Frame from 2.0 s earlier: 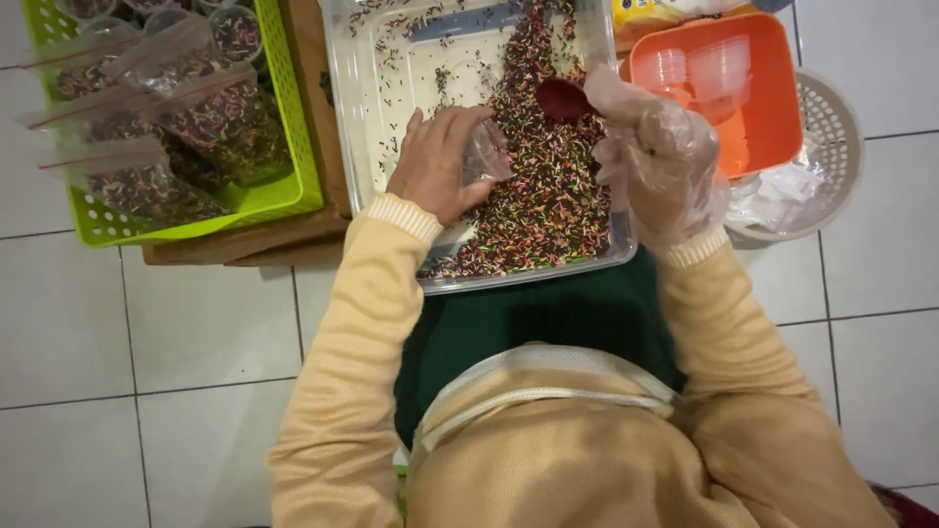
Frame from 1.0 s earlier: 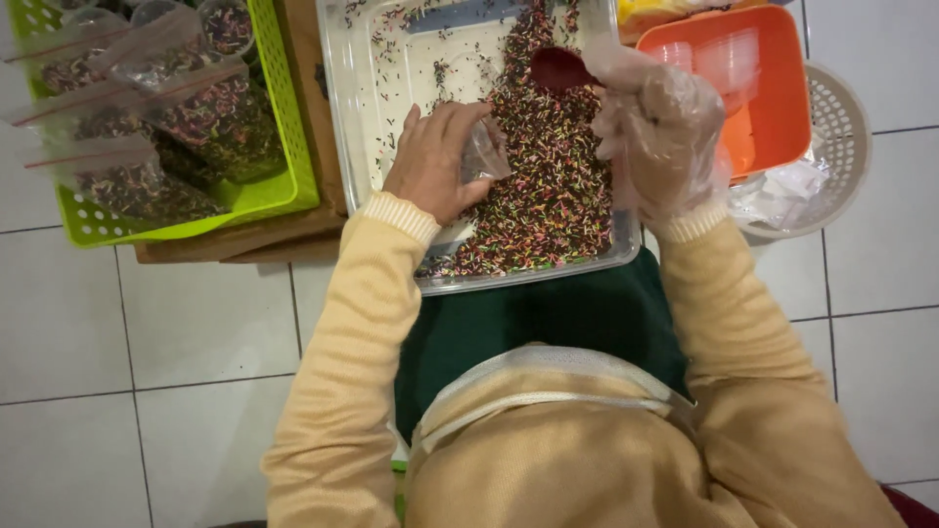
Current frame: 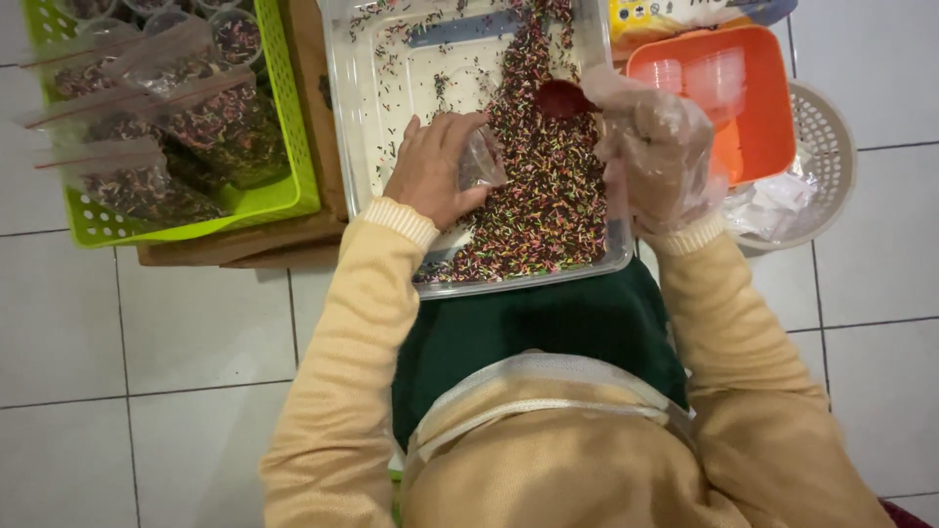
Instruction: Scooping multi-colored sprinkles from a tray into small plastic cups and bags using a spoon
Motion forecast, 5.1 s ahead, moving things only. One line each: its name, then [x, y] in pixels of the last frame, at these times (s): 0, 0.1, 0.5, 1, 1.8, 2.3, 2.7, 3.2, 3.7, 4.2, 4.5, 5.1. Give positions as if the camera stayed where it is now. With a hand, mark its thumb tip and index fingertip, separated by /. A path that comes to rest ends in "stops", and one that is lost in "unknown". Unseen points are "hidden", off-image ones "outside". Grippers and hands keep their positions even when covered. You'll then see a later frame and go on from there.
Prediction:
dark red plastic spoon: [571, 100] [570, 108] [574, 124] [579, 34] [578, 121] [567, 98] [608, 135] [605, 159] [576, 174] [605, 168] [582, 179] [593, 163]
small clear plastic cup: [481, 158] [481, 158] [482, 157] [484, 158] [483, 158] [483, 157] [483, 163] [484, 195] stops
left hand: [490, 196]/[486, 119] [489, 194]/[486, 118] [490, 196]/[487, 119] [488, 194]/[487, 119] [490, 190]/[488, 115] [491, 195]/[489, 118] [492, 197]/[491, 120] [493, 222]/[484, 157] stops
right hand: [634, 113]/[606, 109] [627, 125]/[607, 108] [650, 91]/[633, 119] [636, 31]/[626, 30] [584, 171]/[649, 121] [604, 93]/[591, 74] [656, 154]/[650, 149] [653, 170]/[647, 161] [626, 196]/[635, 222] [646, 181]/[640, 170] [619, 196]/[616, 185] [631, 180]/[623, 176]

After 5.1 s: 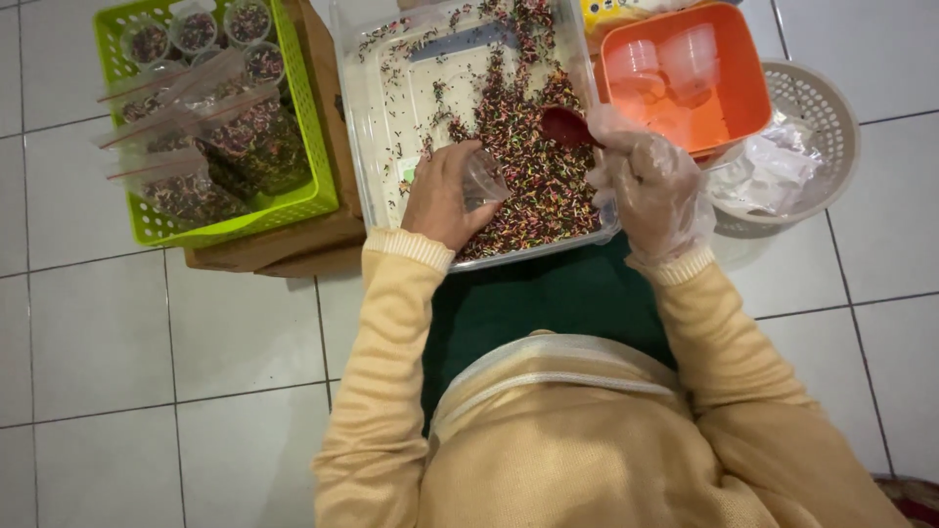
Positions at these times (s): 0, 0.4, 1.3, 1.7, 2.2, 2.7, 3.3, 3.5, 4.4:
dark red plastic spoon: [572, 129] [576, 136] [581, 125] [536, 142] [573, 125] [549, 142] [550, 130] [562, 133] [573, 135]
small clear plastic cup: [484, 180] [484, 179] [484, 179] [486, 181] [462, 166] [485, 183] stops
right hand: [609, 141]/[601, 138] [625, 139]/[617, 125] [637, 113]/[616, 131] [592, 147]/[586, 169] [602, 141]/[591, 132] [596, 141]/[584, 134] [595, 151]/[581, 133] [594, 137]/[583, 128] [623, 130]/[610, 132]

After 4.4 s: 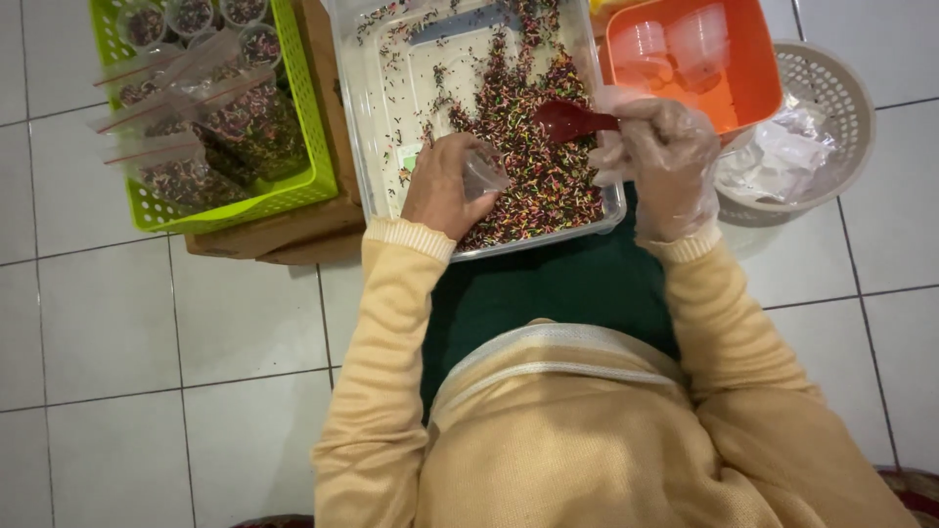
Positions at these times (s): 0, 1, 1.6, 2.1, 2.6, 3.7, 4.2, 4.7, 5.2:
dark red plastic spoon: [575, 120] [571, 107] [557, 116] [568, 125] [552, 122] [531, 106] [537, 128] [547, 114] [539, 129]
right hand: [627, 115]/[613, 117] [619, 99]/[598, 100] [607, 125]/[604, 129] [634, 119]/[618, 120] [599, 130]/[595, 130] [578, 115]/[573, 111] [583, 125]/[580, 118] [588, 123]/[578, 119] [595, 125]/[582, 120]

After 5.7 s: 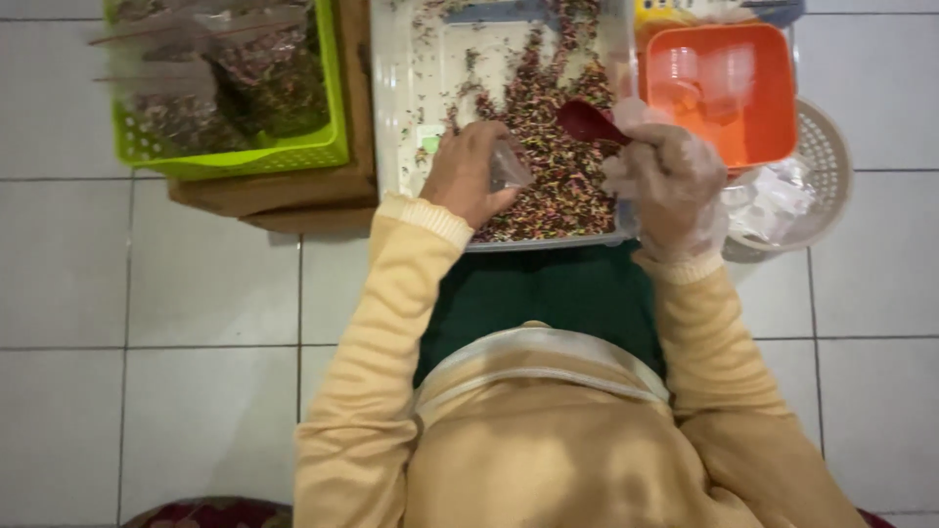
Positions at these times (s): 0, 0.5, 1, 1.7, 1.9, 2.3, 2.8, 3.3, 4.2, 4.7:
dark red plastic spoon: [593, 125] [569, 131] [588, 119] [596, 103] [596, 110] [583, 128] [590, 122] [571, 123] [570, 118] [580, 62]
left hand: [512, 196]/[506, 136] [519, 194]/[507, 135] [518, 194]/[505, 140] [513, 192]/[504, 137] [514, 193]/[504, 137] [514, 192]/[504, 138] [514, 193]/[504, 138] [512, 186]/[503, 133] [519, 184]/[508, 132] [529, 171]/[514, 121]
right hand: [645, 137]/[638, 140] [624, 131]/[624, 137] [641, 119]/[629, 122] [632, 120]/[625, 111] [624, 126]/[618, 116] [638, 133]/[630, 120] [628, 133]/[623, 123] [624, 127]/[622, 117] [635, 111]/[622, 98] [640, 71]/[619, 73]

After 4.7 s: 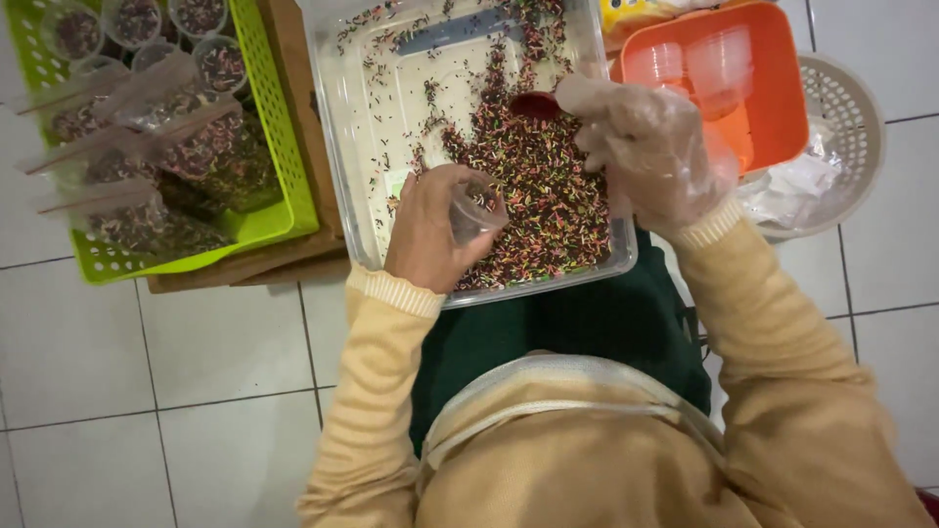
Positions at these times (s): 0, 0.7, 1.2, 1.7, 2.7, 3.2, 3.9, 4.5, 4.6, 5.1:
dark red plastic spoon: [540, 106] [546, 157] [577, 146] [544, 143] [538, 119] [536, 158] [511, 86] [584, 129] [575, 140] [556, 154]
right hand: [608, 110]/[586, 111] [627, 123]/[608, 141] [650, 119]/[630, 147] [588, 159]/[599, 146] [607, 123]/[580, 126] [612, 125]/[603, 142] [555, 54]/[541, 81] [652, 133]/[648, 143] [634, 142]/[625, 132] [627, 158]/[612, 158]

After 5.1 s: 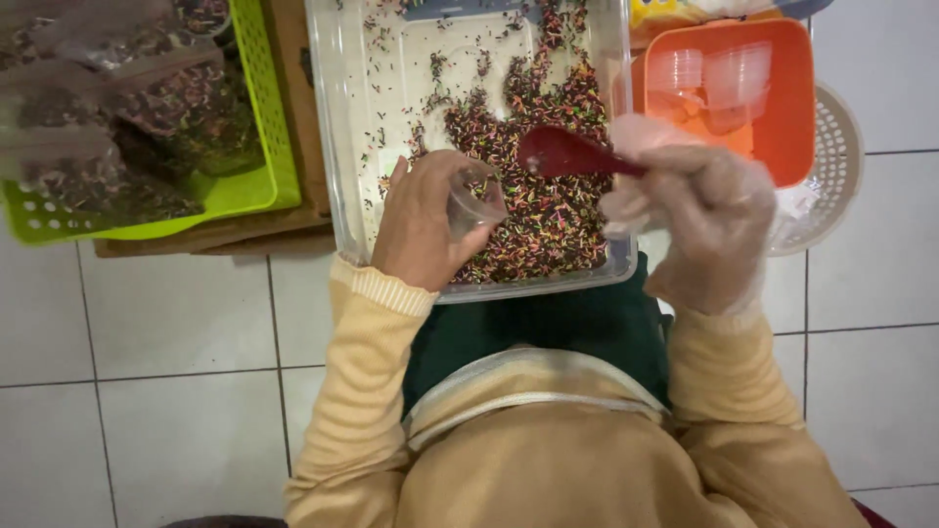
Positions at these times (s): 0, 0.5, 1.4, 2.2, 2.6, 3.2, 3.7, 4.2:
dark red plastic spoon: [574, 154] [609, 172] [562, 181] [591, 196] [587, 176] [584, 195] [592, 176] [585, 190]
right hand: [648, 167]/[633, 165] [671, 200]/[661, 204] [620, 227]/[619, 210] [643, 211]/[636, 190] [635, 207]/[628, 198] [650, 206]/[642, 193] [629, 203]/[627, 193] [640, 204]/[633, 194]

